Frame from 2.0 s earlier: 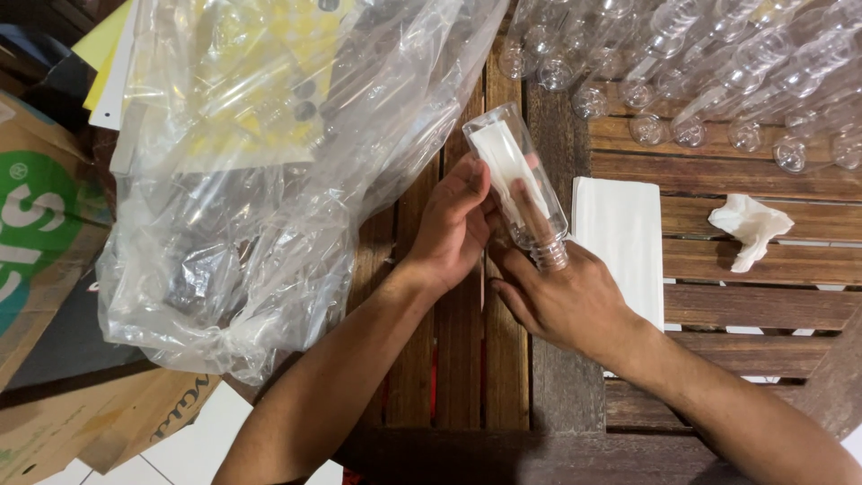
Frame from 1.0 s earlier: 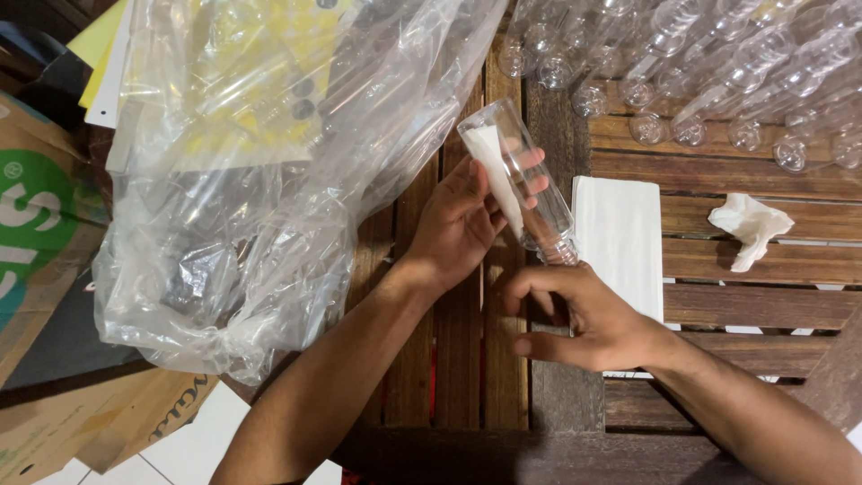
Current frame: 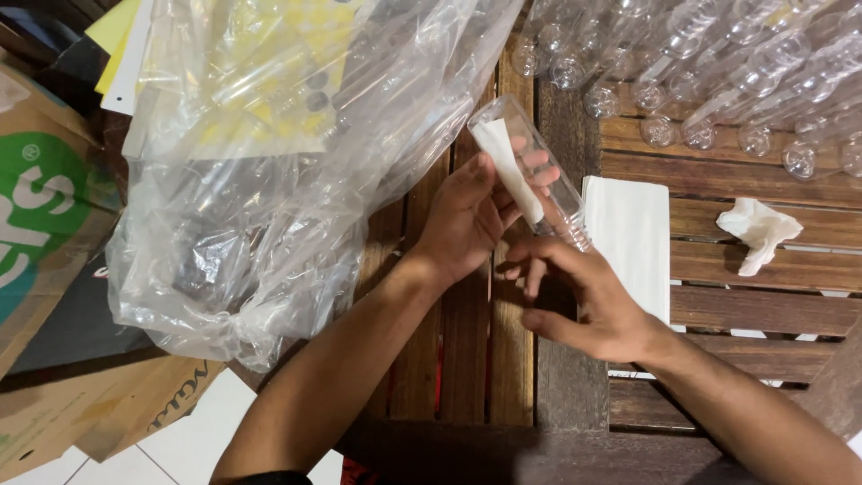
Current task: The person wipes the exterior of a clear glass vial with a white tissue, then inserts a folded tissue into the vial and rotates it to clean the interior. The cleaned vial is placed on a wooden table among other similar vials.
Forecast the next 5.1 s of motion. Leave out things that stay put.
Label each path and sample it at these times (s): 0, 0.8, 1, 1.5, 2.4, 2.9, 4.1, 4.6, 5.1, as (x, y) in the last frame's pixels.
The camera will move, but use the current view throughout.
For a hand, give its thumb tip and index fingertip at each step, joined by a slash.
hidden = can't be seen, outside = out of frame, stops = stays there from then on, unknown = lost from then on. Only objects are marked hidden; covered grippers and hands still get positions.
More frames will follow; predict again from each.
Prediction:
folded white tissue strip: (508, 167) (520, 162) (524, 162) (521, 162) (521, 157) (526, 158) (519, 164) (515, 175) (521, 174)
left hand: (482, 151)/(518, 136) (507, 167)/(545, 161) (511, 175)/(535, 170) (519, 182)/(542, 161) (528, 196)/(545, 160) (521, 191)/(530, 173) (533, 188)/(538, 164) (525, 191)/(541, 165) (525, 191)/(546, 158)
right hand: (525, 322)/(508, 268) (509, 280)/(505, 227) (508, 287)/(502, 231) (512, 309)/(512, 285) (513, 299)/(514, 269) (521, 292)/(516, 258) (517, 299)/(515, 276) (524, 322)/(522, 299) (559, 325)/(547, 300)

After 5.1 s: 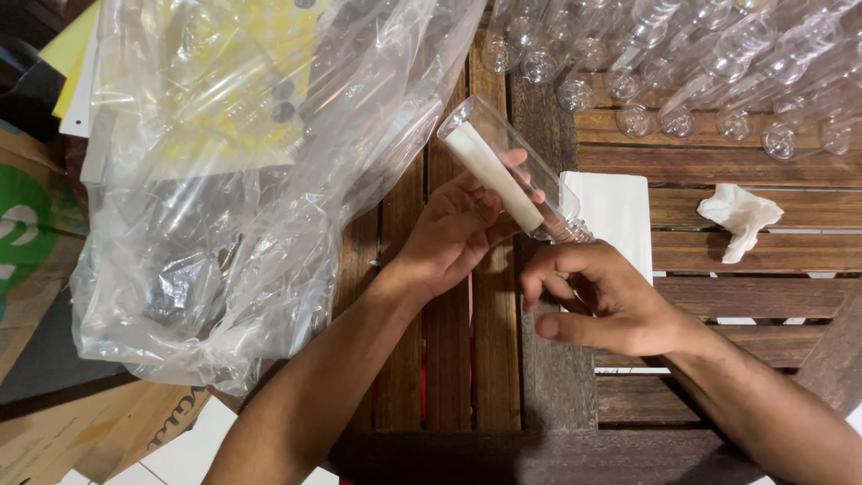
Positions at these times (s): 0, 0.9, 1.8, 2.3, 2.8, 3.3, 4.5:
folded white tissue strip: (493, 174) (498, 162) stops
left hand: (498, 190)/(520, 154) (503, 196)/(504, 167) (500, 192)/(500, 159) (509, 187)/(513, 163) (509, 196)/(501, 168) (513, 197)/(514, 175) (503, 190)/(506, 162)
right hand: (539, 326)/(527, 301) (509, 278)/(511, 258) (497, 287)/(502, 270) (499, 283)/(505, 265) (501, 273)/(503, 257) (495, 289)/(498, 273) (492, 288)/(498, 270)

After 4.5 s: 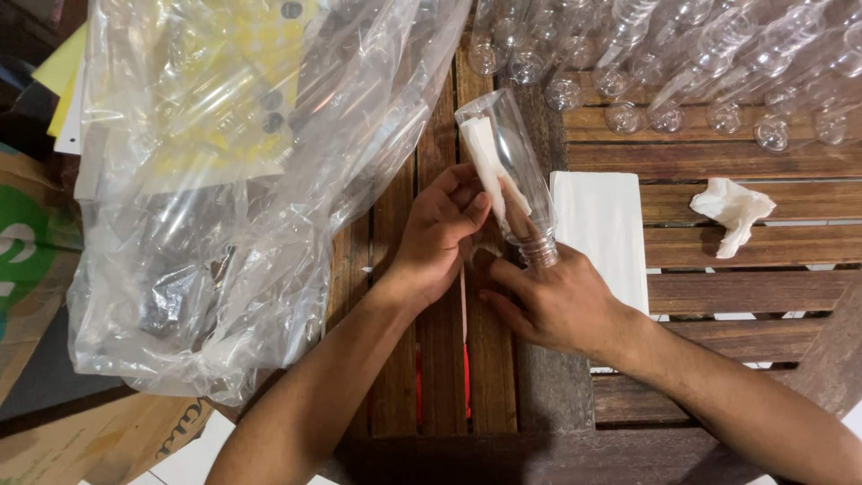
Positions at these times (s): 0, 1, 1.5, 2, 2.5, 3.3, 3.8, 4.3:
clear plastic bottle: (506, 174) (502, 180) (499, 175) (506, 166) (491, 187) stops
folded white tissue strip: (488, 163) (480, 177) (479, 177) (487, 173) (469, 188) (466, 174) (472, 180) (474, 170)
left hand: (491, 195)/(495, 166) (493, 192)/(518, 160) (487, 195)/(519, 173) (482, 191)/(490, 162) (481, 193)/(499, 162) (512, 189)/(486, 174) (485, 185)/(497, 164) (484, 189)/(499, 160)
right hand: (483, 293)/(488, 275) (482, 338)/(484, 324) (541, 338)/(520, 325) (517, 303)/(508, 277) (517, 363)/(504, 331) (496, 284)/(508, 265) (505, 332)/(480, 267) (487, 303)/(472, 260)

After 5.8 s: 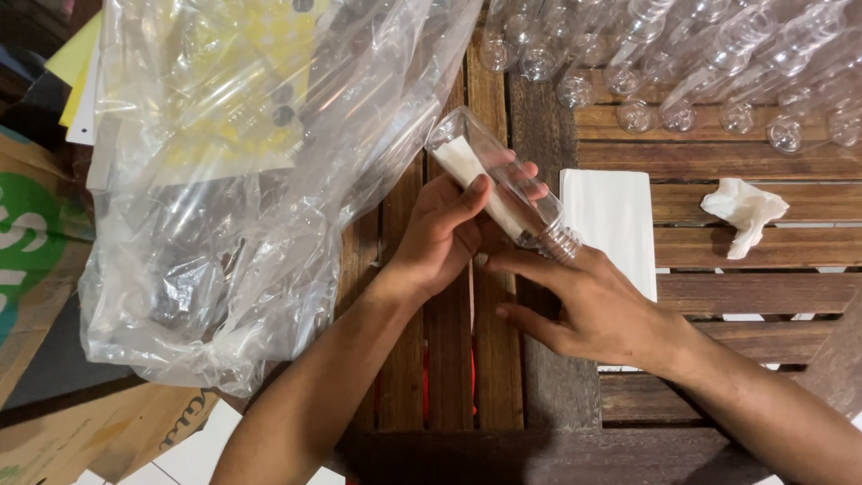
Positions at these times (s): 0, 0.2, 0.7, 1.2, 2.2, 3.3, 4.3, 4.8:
clear plastic bottle: (500, 181) (499, 180) (501, 185) (513, 175) (504, 183) (500, 165) (514, 171) (515, 169)
folded white tissue strip: (475, 179) (474, 182) (475, 183) (490, 164) (487, 167) (487, 149) (498, 146) (500, 142)
left hand: (484, 177)/(515, 152) (484, 176)/(513, 153) (488, 185)/(505, 155) (487, 181)/(498, 151) (493, 193)/(517, 157) (504, 201)/(506, 163) (499, 205)/(507, 167) (490, 195)/(510, 172)
right hand: (503, 309)/(480, 272) (501, 306)/(477, 266) (499, 310)/(481, 276) (504, 312)/(490, 278) (488, 309)/(486, 284) (501, 273)/(488, 233) (494, 300)/(483, 267) (496, 291)/(486, 261)

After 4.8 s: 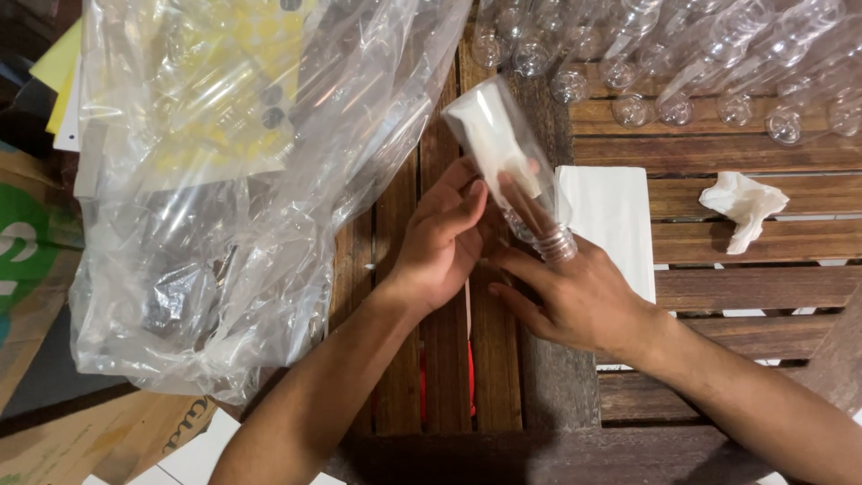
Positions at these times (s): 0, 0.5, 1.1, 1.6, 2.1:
left hand: (483, 193)/(503, 170) (507, 208)/(514, 166) (499, 205)/(513, 164) (494, 199)/(508, 165) (499, 192)/(511, 165)

